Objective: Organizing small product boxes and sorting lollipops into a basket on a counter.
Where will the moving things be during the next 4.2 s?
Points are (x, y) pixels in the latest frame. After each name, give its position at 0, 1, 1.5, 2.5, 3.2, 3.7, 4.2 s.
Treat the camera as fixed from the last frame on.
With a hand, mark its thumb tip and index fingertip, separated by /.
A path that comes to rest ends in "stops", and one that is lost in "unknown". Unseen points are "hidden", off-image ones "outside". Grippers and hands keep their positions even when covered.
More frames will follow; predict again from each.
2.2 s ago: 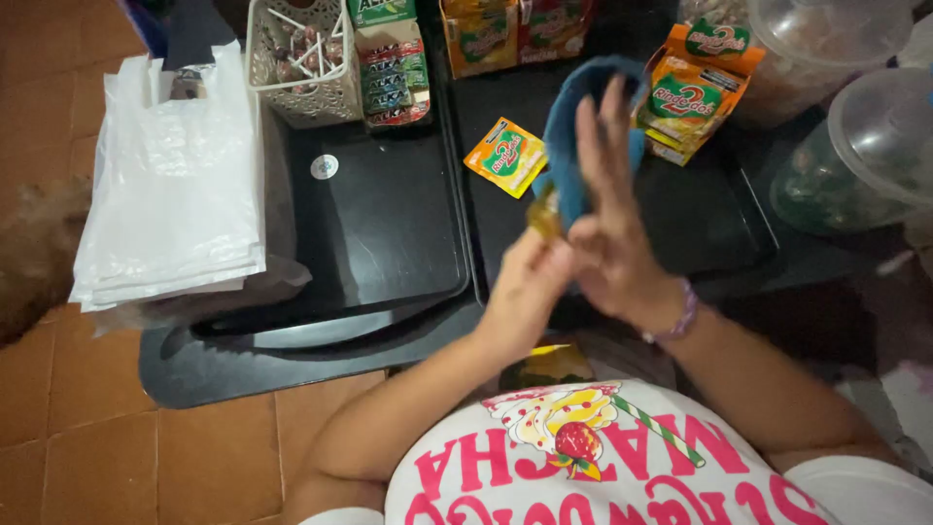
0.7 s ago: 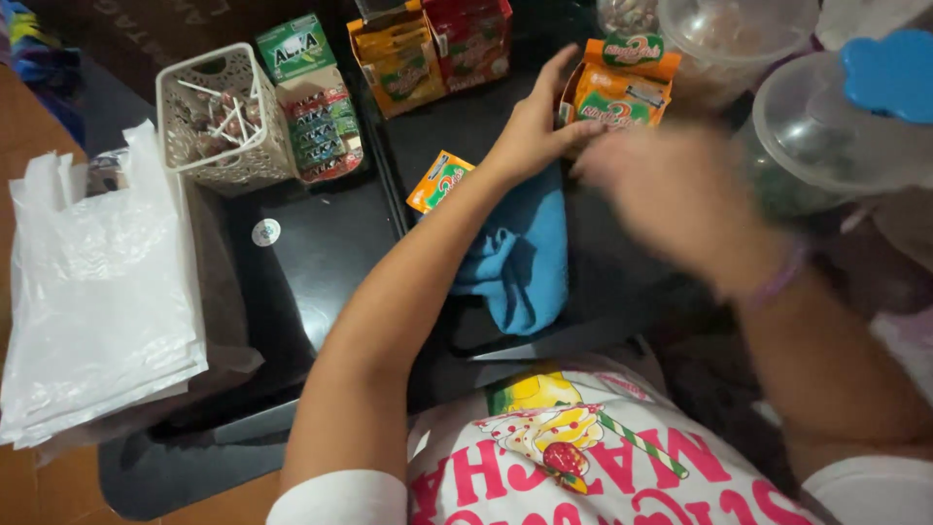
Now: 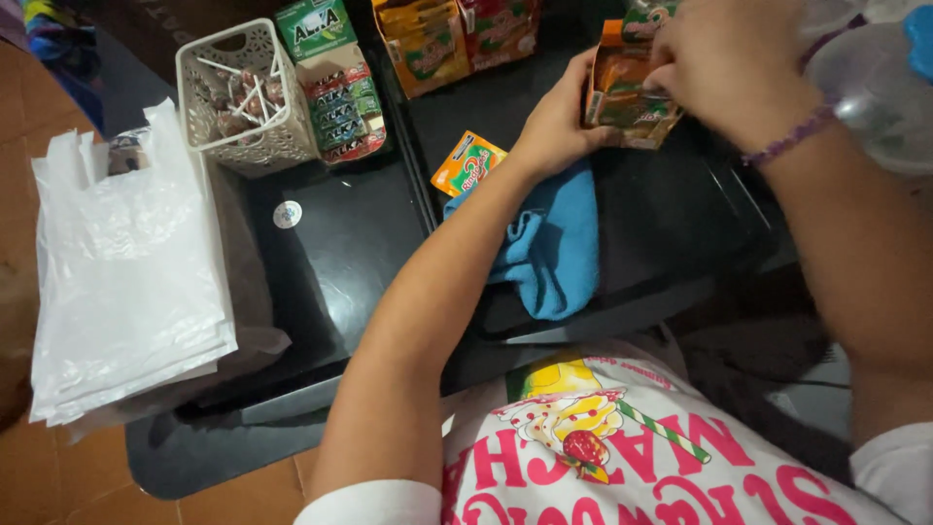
blue cloth: (545, 245) (545, 245) (545, 245) (545, 245) (542, 214) (567, 153) (565, 162)
orange sachet display box: (636, 88) (616, 79) (484, 92) (591, 39) (636, 80) stops
orange and yellow drink sachet: (468, 165) (468, 165) (468, 165) (468, 165) (493, 170) (413, 110) hidden
left hand: (624, 139)/(605, 47) (615, 99)/(573, 37) (440, 113)/(438, 67) (611, 79)/(638, 1) (475, 159)/(452, 126) (414, 102)/(406, 109) (470, 131)/(464, 72)

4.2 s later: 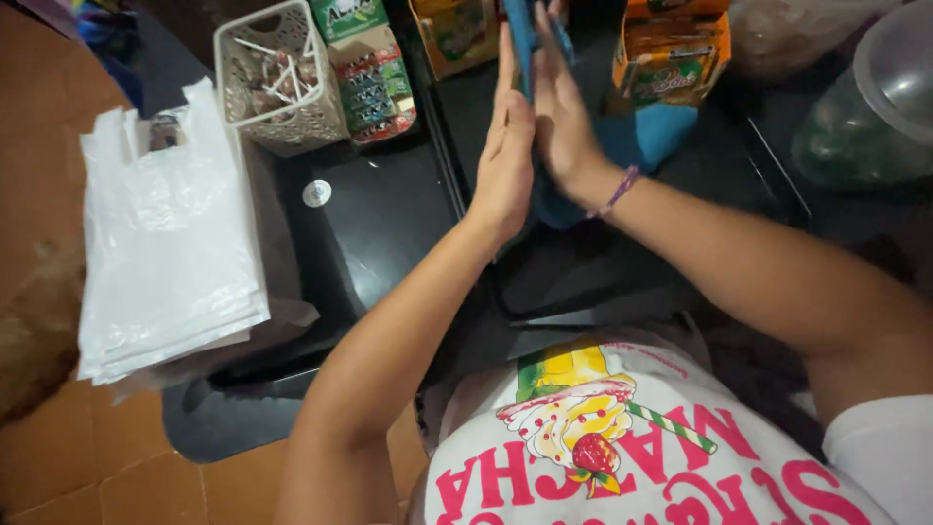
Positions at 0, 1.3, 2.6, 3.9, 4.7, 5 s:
blue cloth: (598, 139) (546, 140) (592, 188) (593, 180) (566, 217) (566, 217)
orange sachet display box: (671, 55) (671, 55) (671, 55) (695, 47) (597, 69) (521, 108)
orange and yellow drink sachet: hidden (477, 65) outside hidden hidden hidden
left hand: (508, 98)/(501, 41) (487, 88)/(470, 79) (659, 55)/(659, 63) (702, 29)/(686, 26) (586, 77)/(502, 11) (454, 99)/(481, 76)
right hand: (536, 64)/(536, 10) (518, 76)/(520, 65) (557, 284)/(538, 216) (557, 286)/(535, 218) (645, 53)/(594, 41) (537, 54)/(538, 64)

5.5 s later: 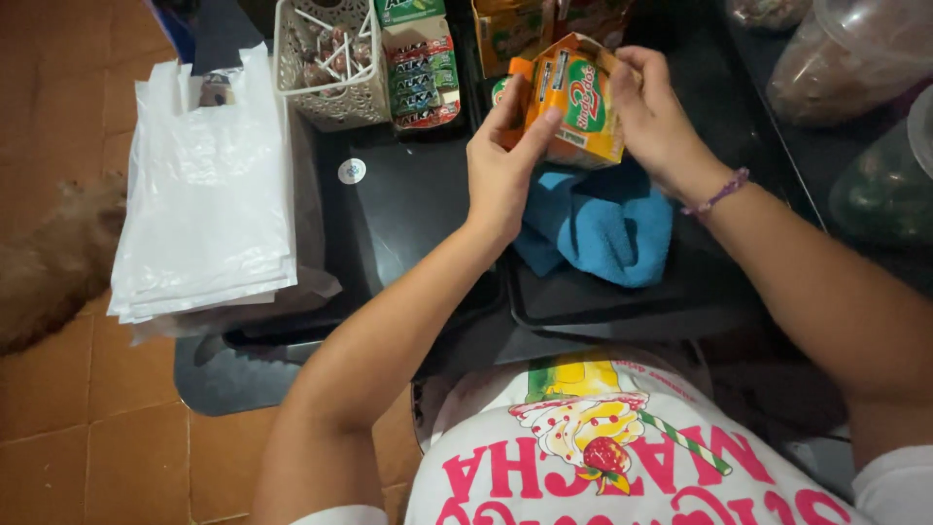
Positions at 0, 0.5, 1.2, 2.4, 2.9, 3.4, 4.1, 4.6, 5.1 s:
blue cloth: (598, 223) (598, 223) (626, 229) (708, 180) (759, 184) (795, 186) stops
orange sachet display box: (573, 102) (608, 103) (684, 1) (681, 14) stops
green Alka display box: (420, 64) (420, 64) (420, 64) (419, 52) (437, 93) (578, 154) (581, 94) (615, 79) (584, 91)
left hand: (551, 116)/(524, 73) (566, 134)/(519, 72) (619, 208)/(620, 179) (438, 136)/(437, 128) (473, 176)/(467, 168) (603, 260)/(602, 249) (533, 108)/(550, 103) (639, 187)/(631, 122) (609, 198)/(600, 196)
right hand: (615, 80)/(615, 63) (598, 147)/(655, 73) (651, 24)/outside (668, 240)/(658, 200) (661, 215)/(681, 156) (642, 142)/(553, 191) (575, 167)/(592, 82) (655, 78)/(614, 57) (606, 129)/(615, 56)

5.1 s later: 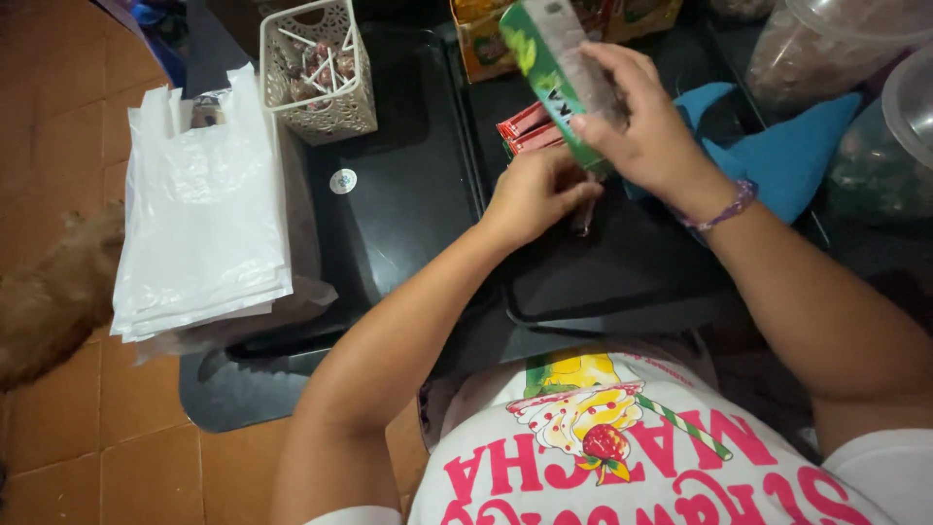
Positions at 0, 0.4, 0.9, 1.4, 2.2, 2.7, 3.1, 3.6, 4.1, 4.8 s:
blue cloth: (765, 160) (765, 160) (728, 175) (559, 89) (590, 125) (558, 106) (595, 118) (671, 189) (759, 229) (696, 239)
green Alka display box: (561, 85) (541, 78) (511, 87) (563, 164) (499, 123) (506, 88) (553, 121) (520, 79) (667, 104) (669, 101)
red Alka candy pack: (536, 140) (536, 140) (536, 140) (536, 140) (536, 140) (536, 140) (536, 140) (536, 140) (536, 140) (551, 110)
left hand: (593, 186)/(584, 185) (486, 99)/(526, 77) (498, 134)/(522, 101) (545, 163)/(568, 147) (530, 125)/(536, 107) (495, 108)/(462, 75) (560, 142)/(530, 107) (531, 104)/(479, 72) (630, 131)/(619, 65) (533, 135)/(532, 137)
right hand: (582, 119)/(586, 48) (596, 105)/(567, 70) (644, 186)/(638, 123) (588, 132)/(570, 86) (559, 155)/(550, 138) (583, 150)/(546, 124) (610, 122)/(602, 90) (649, 162)/(662, 148) (774, 192)/(840, 152) (733, 194)/(729, 211)

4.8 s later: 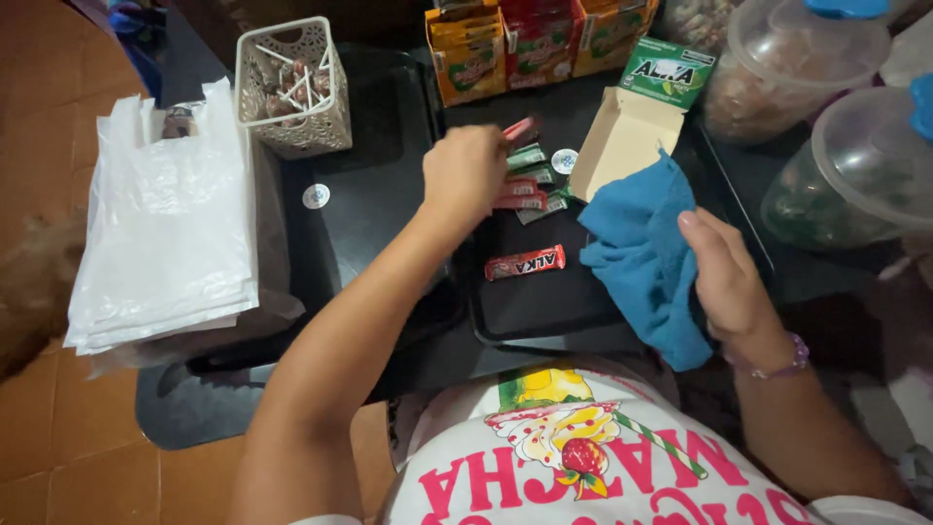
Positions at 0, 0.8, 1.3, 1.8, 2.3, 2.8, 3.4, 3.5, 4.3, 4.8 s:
blue cloth: (649, 260) (622, 294) (666, 289) (659, 288) (648, 282) (643, 268) (599, 285) (603, 282) (616, 282) (620, 291)
red Alka candy pack: (516, 133) hidden hidden (653, 135) (616, 125) stops
red Alka candy pack: (516, 187) (516, 187) (516, 187) (516, 187) (516, 187) (501, 171) (509, 182) (520, 190) (578, 201) (622, 137)
left hand: (502, 155)/(501, 157) (566, 248)/(580, 225) (649, 223)/(634, 214) (627, 128)/(621, 120) (543, 113)/(546, 118) (520, 181)/(506, 183) (557, 175)/(552, 190) (563, 183)/(557, 194) (576, 207)/(574, 181) (594, 126)/(599, 121)
right hand: (685, 217)/(682, 233) (564, 267)/(570, 259) (651, 243)/(662, 262) (638, 253)/(634, 239) (632, 239)/(621, 218) (647, 217)/(634, 217) (574, 249)/(582, 256) (585, 244)/(593, 259) (599, 236)/(627, 268) (598, 251)/(635, 279)

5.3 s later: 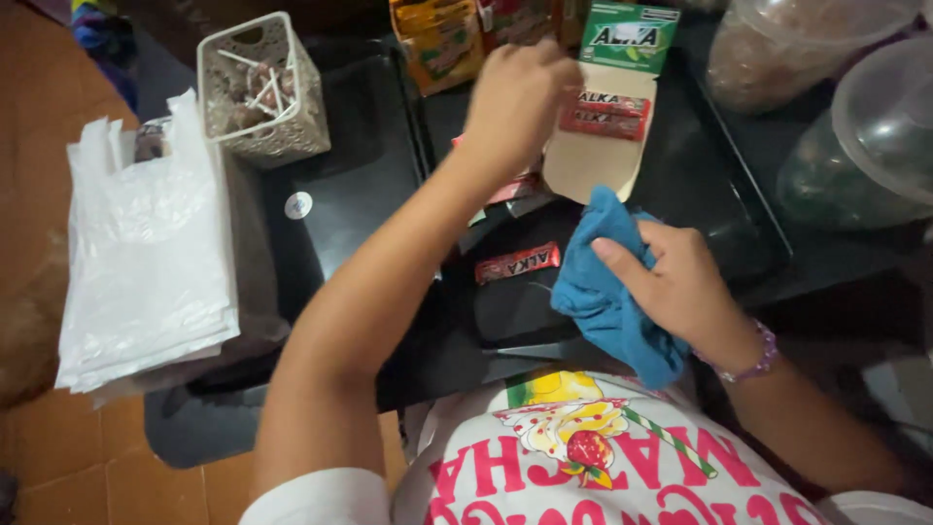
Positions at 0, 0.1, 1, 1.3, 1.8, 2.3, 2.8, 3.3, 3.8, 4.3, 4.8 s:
red Alka candy pack: (513, 188) (513, 188) (615, 215) (595, 208) (575, 223) (602, 144) (591, 141) stops
red Alka candy pack: hidden hidden (478, 207) (478, 207) hidden hidden hidden (569, 233) (550, 230) (579, 164) (564, 162)
red Alka candy pack: (518, 264) (518, 264) (518, 264) (518, 264) (518, 264) (518, 264) (518, 264) (518, 264) (518, 264) (518, 264) (519, 245)
left hand: (559, 98)/(579, 84) (507, 112)/(516, 106) (591, 237)/(602, 221) (600, 231)/(590, 217) (579, 230)/(588, 201) (589, 141)/(583, 129) (498, 203)/(496, 186) (593, 238)/(582, 227) (562, 234)/(579, 199) (579, 168)/(572, 156) (523, 271)/(523, 252)
right hand: (599, 245)/(619, 270) (597, 245)/(613, 267) (603, 216)/(586, 176) (592, 231)/(593, 219) (602, 227)/(627, 261) (600, 236)/(625, 265) (597, 233)/(603, 250) (577, 234)/(577, 214) (584, 240)/(611, 260) (585, 248)/(612, 271) (598, 216)/(614, 239)

